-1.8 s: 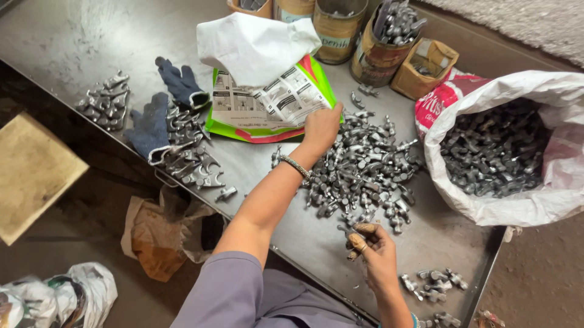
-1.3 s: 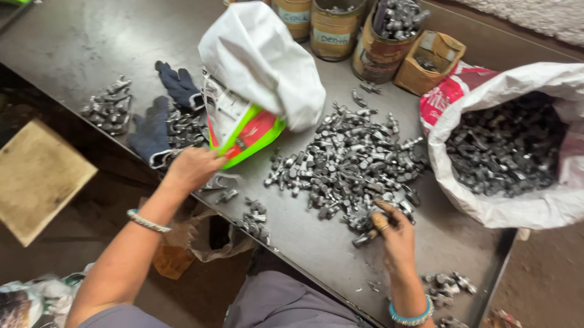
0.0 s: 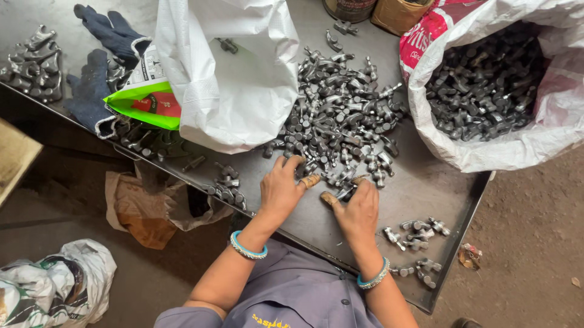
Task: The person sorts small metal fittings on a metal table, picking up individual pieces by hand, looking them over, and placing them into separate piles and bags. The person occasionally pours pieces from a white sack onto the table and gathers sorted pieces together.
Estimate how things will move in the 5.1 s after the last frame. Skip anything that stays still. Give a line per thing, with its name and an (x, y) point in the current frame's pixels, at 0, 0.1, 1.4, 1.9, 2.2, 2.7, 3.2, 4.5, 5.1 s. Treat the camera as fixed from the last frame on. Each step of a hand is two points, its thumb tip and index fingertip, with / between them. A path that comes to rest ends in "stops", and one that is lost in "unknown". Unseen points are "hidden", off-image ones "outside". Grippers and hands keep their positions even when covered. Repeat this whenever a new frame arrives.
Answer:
small curved metal fitting: hidden hidden hidden hidden hidden (361, 222) (351, 217) (212, 64) (212, 64)
left hand: (315, 180)/(302, 161) (314, 183)/(301, 158) (256, 117)/(258, 116) (297, 156)/(299, 153) (327, 209)/(318, 190) (344, 190)/(335, 177) (343, 204)/(348, 198) (254, 128)/(276, 121) (339, 202)/(343, 196)
right hand: (325, 196)/(357, 184) (332, 197)/(356, 187) (347, 202)/(349, 183) (348, 237)/(363, 215) (342, 226)/(359, 207) (352, 222)/(362, 211) (360, 227)/(359, 214) (342, 215)/(341, 196) (354, 223)/(352, 214)

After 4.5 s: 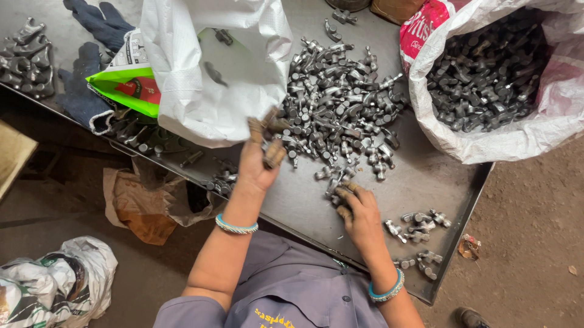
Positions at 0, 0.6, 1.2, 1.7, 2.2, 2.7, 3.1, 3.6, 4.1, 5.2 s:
handful of metal fittings: hidden (343, 212) (314, 194) (301, 175) (318, 191) (332, 204) (318, 195) (307, 194) (322, 208) (388, 151)
left hand: (252, 122)/(274, 115) (339, 195)/(343, 189) (316, 172)/(326, 178) (313, 168)/(315, 160) (332, 197)/(326, 173) (346, 199)/(347, 196) (311, 166)/(326, 180) (316, 172)/(323, 170) (335, 191)/(345, 189) (382, 120)/(403, 130)
right hand: (342, 209)/(341, 190) (354, 216)/(352, 207) (348, 199)/(352, 186) (347, 203)/(358, 189) (368, 215)/(367, 204) (364, 214)/(358, 202) (335, 205)/(352, 192) (329, 192)/(354, 180) (373, 214)/(369, 201) (346, 207)/(351, 193)

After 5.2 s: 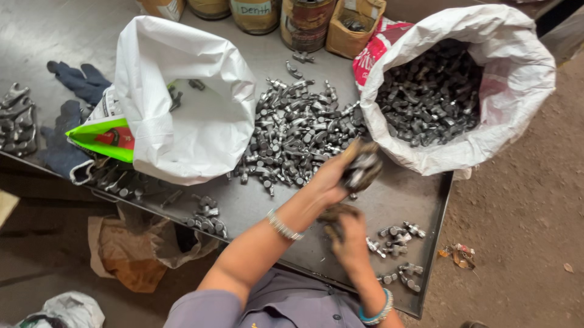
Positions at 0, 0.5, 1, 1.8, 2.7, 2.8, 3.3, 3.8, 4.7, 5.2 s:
small curved metal fitting: hidden hidden hidden hidden hidden hidden (341, 228) (329, 226) (318, 219) (261, 162)
left hand: (352, 142)/(373, 149) (355, 174)/(359, 156) (321, 220)/(322, 214) (317, 212)/(317, 215) (280, 192)/(263, 161) (281, 193)/(265, 165) (317, 214)/(301, 190) (323, 220)/(323, 217) (314, 214)/(317, 211) (247, 152)/(257, 153)
right hand: (330, 229)/(333, 214) (332, 222)/(331, 213) (342, 222)/(342, 208) (345, 218)/(344, 221) (300, 185)/(302, 157) (301, 190)/(302, 164) (341, 233)/(347, 212) (340, 229)/(337, 219) (329, 235)/(335, 226) (326, 229)/(336, 213)

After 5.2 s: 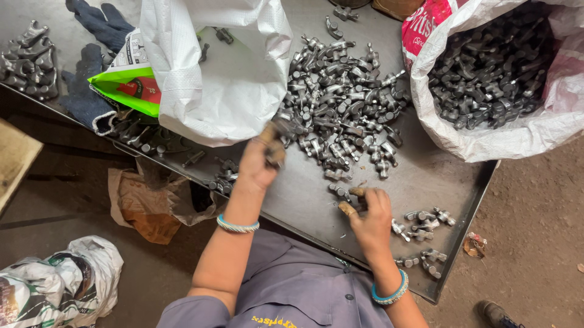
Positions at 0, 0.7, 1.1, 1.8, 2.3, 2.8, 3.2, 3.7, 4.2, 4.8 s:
small curved metal fitting: (285, 130) (204, 53) stops
handful of metal fittings: hidden (340, 208) (335, 201) (292, 171) (324, 203) (323, 212) (312, 194) (311, 176) (322, 196) (322, 211)
left hand: (271, 118)/(281, 120) (338, 203)/(341, 197) (334, 189)/(336, 191) (286, 148)/(296, 149) (343, 209)/(338, 201) (334, 188)/(338, 203) (322, 172)/(326, 177) (328, 172)/(327, 152) (339, 190)/(335, 193) (335, 190)/(341, 200)
right hand: (345, 205)/(358, 190) (352, 208)/(352, 197) (359, 203)/(351, 200) (340, 167)/(338, 157) (368, 200)/(376, 189) (362, 200)/(360, 194) (340, 194)/(344, 181) (340, 195)/(333, 182) (368, 212)/(371, 194) (360, 201)/(362, 197)

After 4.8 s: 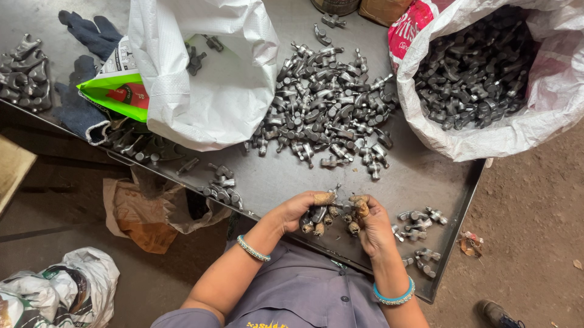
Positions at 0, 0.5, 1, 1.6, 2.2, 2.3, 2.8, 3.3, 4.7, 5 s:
handful of metal fittings: (318, 215) (317, 207) (372, 154) hidden hidden hidden hidden hidden hidden hidden
small curved metal fitting: hidden hidden hidden (337, 199) (340, 199) (341, 198) (328, 188) (302, 152) hidden hidden
small curved metal fitting: hidden hidden hidden hidden hidden hidden hidden hidden (346, 203) (288, 161)
left hand: (330, 194)/(336, 203) (323, 177)/(333, 200) (376, 118)/(387, 136) (356, 160)/(359, 137) (334, 187)/(337, 179) (334, 187)/(336, 179) (322, 177)/(322, 170) (302, 153)/(296, 137) (336, 202)/(334, 202) (285, 147)/(287, 146)
right hand: (355, 204)/(357, 200) (345, 198)/(351, 194) (313, 208)/(337, 191) (330, 205)/(344, 197) (353, 198)/(343, 194) (354, 198)/(345, 192) (345, 189)/(339, 186) (324, 172)/(323, 155) (351, 214)/(353, 200) (353, 210)/(352, 184)

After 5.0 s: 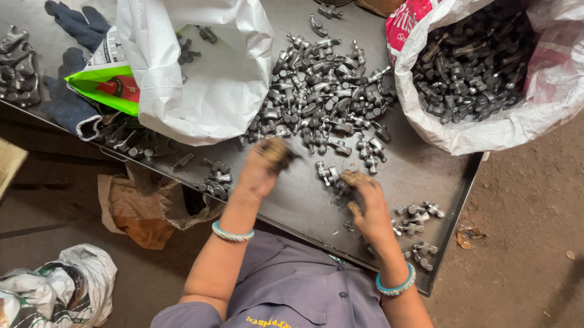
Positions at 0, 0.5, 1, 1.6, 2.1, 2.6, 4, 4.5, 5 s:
small curved metal fitting: (285, 156) (190, 67) stops
handful of metal fittings: hidden hidden (344, 202) (304, 166) (330, 184) (332, 180) (305, 184) (294, 159) (323, 184)
small curved metal fitting: hidden hidden hidden hidden hidden hidden hidden (338, 177) (357, 198)
left hand: (281, 142)/(284, 140) (329, 187)/(335, 169) (334, 191)/(335, 184) (296, 155)/(303, 146) (324, 174)/(330, 165) (326, 171)/(333, 161) (316, 162)/(318, 169) (307, 164)/(298, 150) (336, 181)/(333, 175)
right hand: (350, 205)/(350, 178) (350, 210)/(357, 197) (358, 202)/(349, 195) (338, 195)/(345, 171) (344, 211)/(350, 191) (346, 213)/(346, 203) (327, 194)/(339, 178) (340, 186)/(351, 174) (367, 200)/(357, 190)

